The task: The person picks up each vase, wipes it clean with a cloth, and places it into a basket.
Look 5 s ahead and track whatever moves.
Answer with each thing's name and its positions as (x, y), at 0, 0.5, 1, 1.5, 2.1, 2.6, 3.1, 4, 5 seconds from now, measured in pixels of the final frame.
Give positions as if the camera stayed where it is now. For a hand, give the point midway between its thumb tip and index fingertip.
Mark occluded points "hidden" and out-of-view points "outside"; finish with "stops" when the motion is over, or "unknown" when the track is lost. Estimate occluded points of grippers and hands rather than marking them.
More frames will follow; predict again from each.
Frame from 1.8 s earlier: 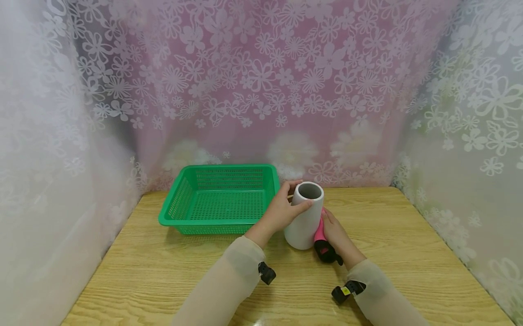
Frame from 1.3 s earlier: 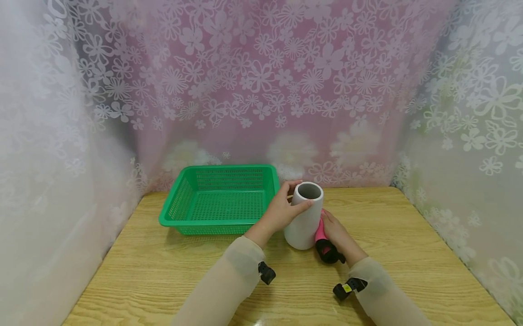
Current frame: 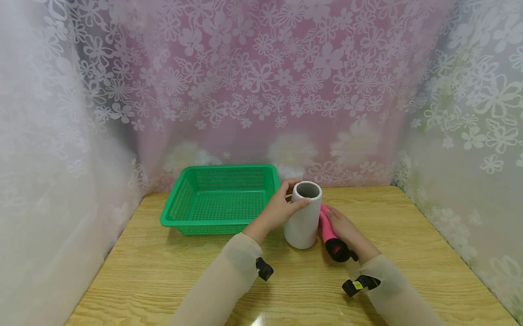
pink cloth with black trim: (330, 235) (333, 228) (335, 225) (336, 223) (338, 221) (339, 217) (335, 208) (323, 203) (317, 201)
right hand: (331, 207) (336, 202) (338, 198) (340, 196) (343, 194) (346, 190) (346, 182) (333, 180) (328, 183)

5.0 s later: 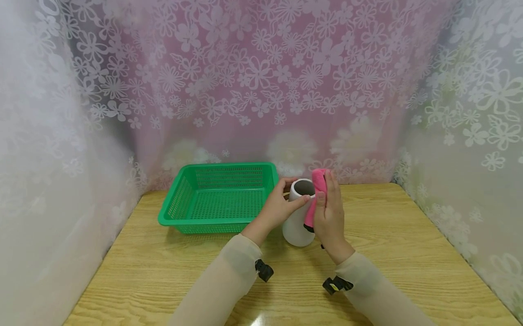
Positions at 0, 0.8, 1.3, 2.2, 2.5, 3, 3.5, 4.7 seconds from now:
pink cloth with black trim: (316, 199) (316, 208) (316, 218) (316, 230) (317, 233) (319, 235) (322, 233) (332, 205)
right hand: (328, 181) (330, 186) (326, 192) (325, 202) (324, 203) (324, 205) (324, 204) (343, 178)

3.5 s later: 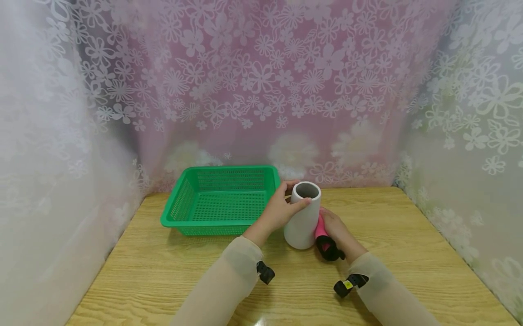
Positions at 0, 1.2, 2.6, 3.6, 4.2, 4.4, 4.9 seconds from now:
pink cloth with black trim: (323, 236) (333, 207) (317, 197) (319, 202) (318, 217) (318, 223) (318, 230)
right hand: (325, 207) (345, 181) (328, 177) (332, 182) (328, 193) (329, 196) (329, 202)

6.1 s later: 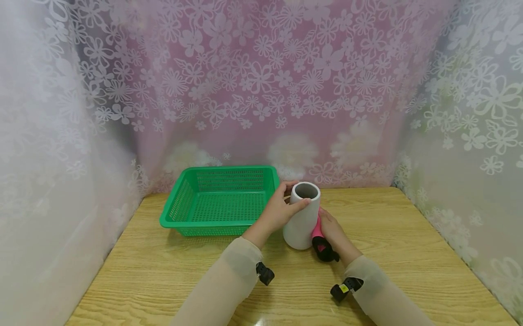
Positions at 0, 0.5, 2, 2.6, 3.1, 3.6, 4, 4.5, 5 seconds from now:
pink cloth with black trim: (320, 238) (322, 237) (334, 210) (330, 200) (321, 194) (317, 194) (315, 195) (317, 199) (318, 206)
right hand: (325, 208) (324, 207) (342, 183) (341, 172) (334, 170) (330, 174) (327, 175) (332, 179) (332, 185)

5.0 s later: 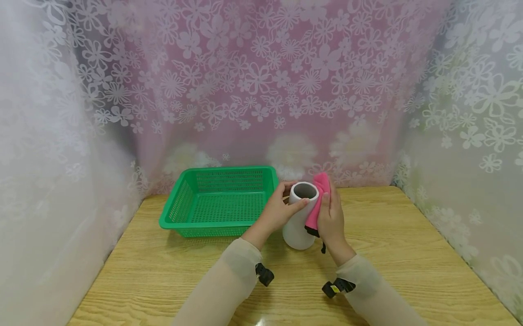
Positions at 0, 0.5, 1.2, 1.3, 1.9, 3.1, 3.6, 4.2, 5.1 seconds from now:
pink cloth with black trim: (317, 206) (317, 217) (316, 226) (316, 228) (317, 236) (321, 237) (325, 235) (330, 229) (333, 224)
right hand: (331, 184) (327, 193) (328, 199) (328, 200) (326, 205) (325, 208) (327, 207) (336, 203) (340, 198)

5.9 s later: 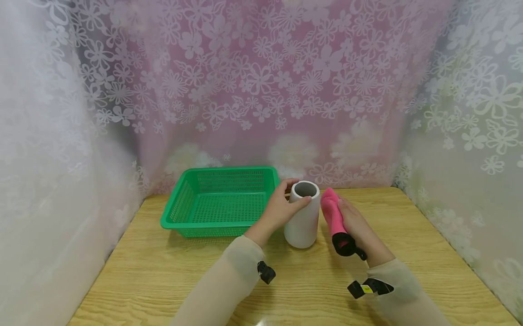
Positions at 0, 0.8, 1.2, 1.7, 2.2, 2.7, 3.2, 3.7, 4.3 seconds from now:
pink cloth with black trim: (335, 223) (332, 205) (326, 199) (319, 197) (316, 198) (318, 200) (319, 207) (319, 216) (318, 229)
right hand: (343, 196) (344, 180) (340, 176) (332, 177) (329, 179) (332, 180) (333, 186) (330, 193) (328, 202)

